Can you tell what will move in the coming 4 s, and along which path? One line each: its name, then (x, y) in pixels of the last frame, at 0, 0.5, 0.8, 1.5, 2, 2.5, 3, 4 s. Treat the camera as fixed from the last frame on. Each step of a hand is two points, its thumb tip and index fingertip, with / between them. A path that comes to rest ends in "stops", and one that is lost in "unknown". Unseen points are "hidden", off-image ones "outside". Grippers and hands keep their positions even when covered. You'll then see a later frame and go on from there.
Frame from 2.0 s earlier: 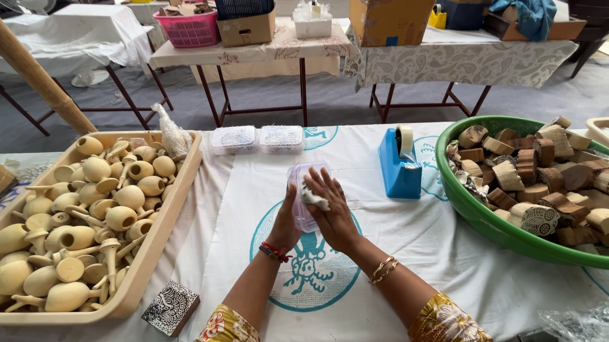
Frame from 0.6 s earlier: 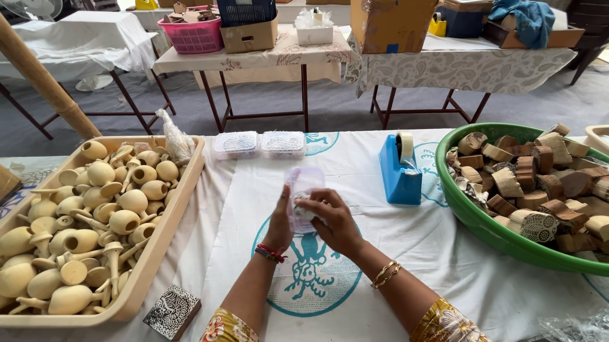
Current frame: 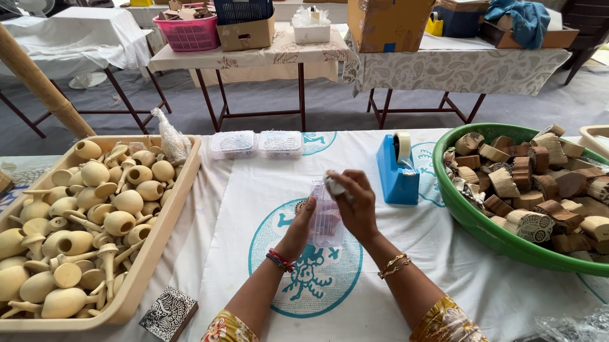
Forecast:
clear plastic hinged box: (324, 211) (290, 191) (314, 206) (294, 190) (311, 203) (317, 205) (308, 202) (293, 193)
small grey-white wiping cloth: (334, 186) (293, 219) (317, 199) (297, 219) (328, 191) (312, 204) (328, 197) (309, 204)
left hand: (311, 199)/(329, 196) (269, 184)/(290, 174) (298, 194)/(315, 190) (267, 185)/(297, 178) (290, 194)/(304, 180) (299, 198)/(321, 193) (292, 194)/(301, 177) (272, 191)/(293, 179)
right hand: (332, 191)/(327, 175) (298, 228)/(286, 216) (318, 203)/(311, 189) (300, 224)/(291, 213) (325, 197)/(321, 181) (313, 209)/(308, 196) (323, 197)/(321, 186) (306, 215)/(305, 197)

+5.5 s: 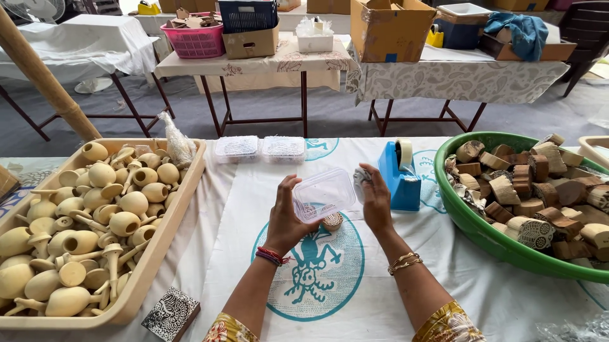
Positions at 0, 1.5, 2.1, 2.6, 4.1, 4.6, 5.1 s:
clear plastic hinged box: (324, 195) (321, 194) (313, 191) (315, 195) stops
small grey-white wiping cloth: (362, 177) (354, 180) (302, 211) (329, 196) (322, 210) (300, 214) (314, 208)
left hand: (326, 221)/(302, 179) (323, 212)/(299, 176) (313, 205)/(307, 186) (318, 208)/(311, 188) stops
right hand: (362, 178)/(360, 165) (342, 188)/(347, 171) (311, 220)/(302, 209) (327, 205)/(325, 194) (319, 213)/(319, 201) (306, 223)/(304, 212) (316, 212)/(314, 201)

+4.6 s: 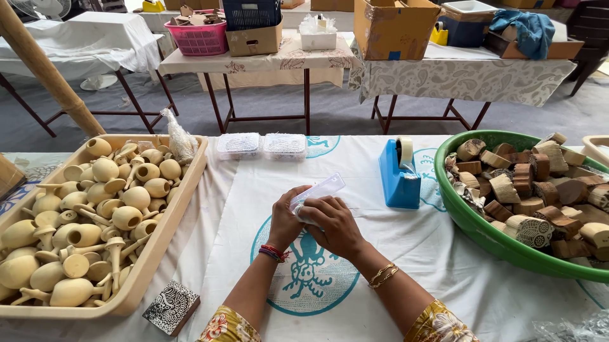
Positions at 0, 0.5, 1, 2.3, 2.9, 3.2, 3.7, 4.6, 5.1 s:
small grey-white wiping cloth: (302, 213) (315, 207) (348, 189) (308, 214) (308, 214) (335, 192) (319, 202) (312, 208) (352, 184)
left hand: (318, 208)/(311, 187) (319, 208)/(312, 187) (311, 199)/(299, 178) (294, 190)/(298, 178) (294, 191)/(294, 177) (292, 189)/(290, 175) (289, 188)/(293, 178) (290, 188)/(292, 177) (318, 206)/(310, 184)
right hand: (307, 221)/(305, 210) (318, 210)/(315, 199) (346, 189)/(345, 178) (309, 220)/(305, 205) (310, 219)/(305, 204) (331, 197)/(330, 185) (318, 210)/(315, 196) (312, 216)/(307, 203) (343, 185)/(347, 175)

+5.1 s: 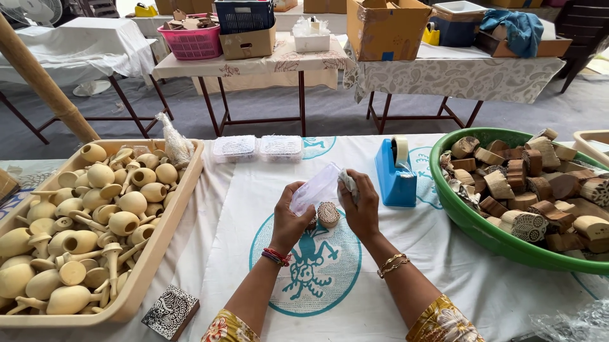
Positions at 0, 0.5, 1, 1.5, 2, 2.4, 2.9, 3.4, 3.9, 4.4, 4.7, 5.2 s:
clear plastic hinged box: (316, 189) (315, 195) (313, 196) (316, 194) (326, 197) (312, 194) (301, 192) (306, 194) (305, 192) (301, 193) (294, 185) (267, 177)
small grey-white wiping cloth: (348, 183) (339, 191) (330, 198) (323, 206) (354, 209) (349, 194) (335, 183) (324, 198) (319, 202) (317, 209) (306, 218) (424, 172)
left hand: (315, 206)/(307, 185) (321, 208)/(312, 187) (319, 208)/(311, 187) (318, 208)/(310, 186) (328, 218)/(320, 190) (308, 201)/(282, 170) (289, 189)/(291, 185) (290, 193)/(308, 187) (288, 193)/(304, 188) (285, 194)/(299, 188) (276, 189)/(291, 183) (246, 181)/(261, 173)
right hand: (340, 185)/(343, 175) (333, 193)/(334, 183) (326, 202)/(326, 190) (316, 210)/(317, 198) (356, 176)/(344, 176) (346, 187)/(339, 174) (333, 194)/(332, 176) (322, 199)/(327, 195) (318, 204)/(322, 196) (317, 210)/(326, 211) (302, 224)/(310, 221) (420, 178)/(423, 179)

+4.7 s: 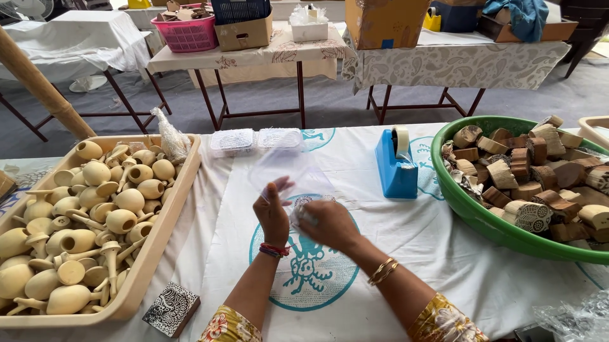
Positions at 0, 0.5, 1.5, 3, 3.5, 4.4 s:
clear plastic hinged box: (290, 181) (263, 174) (263, 181) (303, 200) (308, 208) (314, 203)
small grey-white wiping cloth: (303, 215) (423, 165) (422, 192) stops
dark oval carved wooden stamp: (304, 208) (304, 208) (305, 204) (307, 222) (306, 221) (312, 219)
light oval carved wooden stamp: (327, 212) (327, 212) (320, 206) (331, 204) (354, 212) (330, 207)
left hand: (272, 186)/(287, 179) (241, 178)/(257, 170) (238, 177)/(251, 173) (296, 194)/(279, 175) (310, 236)/(310, 224) (295, 199)/(286, 188)
right hand: (300, 220)/(307, 217) (419, 170)/(421, 172) (298, 224)/(310, 193) (309, 216)/(320, 192) (336, 231)/(339, 219) (308, 221)/(325, 210)

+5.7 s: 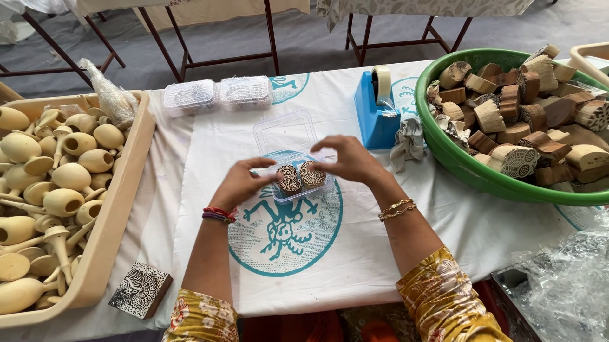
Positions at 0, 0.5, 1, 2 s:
clear plastic hinged box: (295, 166) (296, 173) (299, 178) (298, 169)
left hand: (279, 176)/(271, 163) (244, 147)/(261, 151) (291, 208)/(282, 180) (289, 196)/(279, 175)
right hand: (312, 170)/(311, 152) (332, 127)/(318, 129) (317, 195)/(303, 164) (315, 191)/(300, 157)

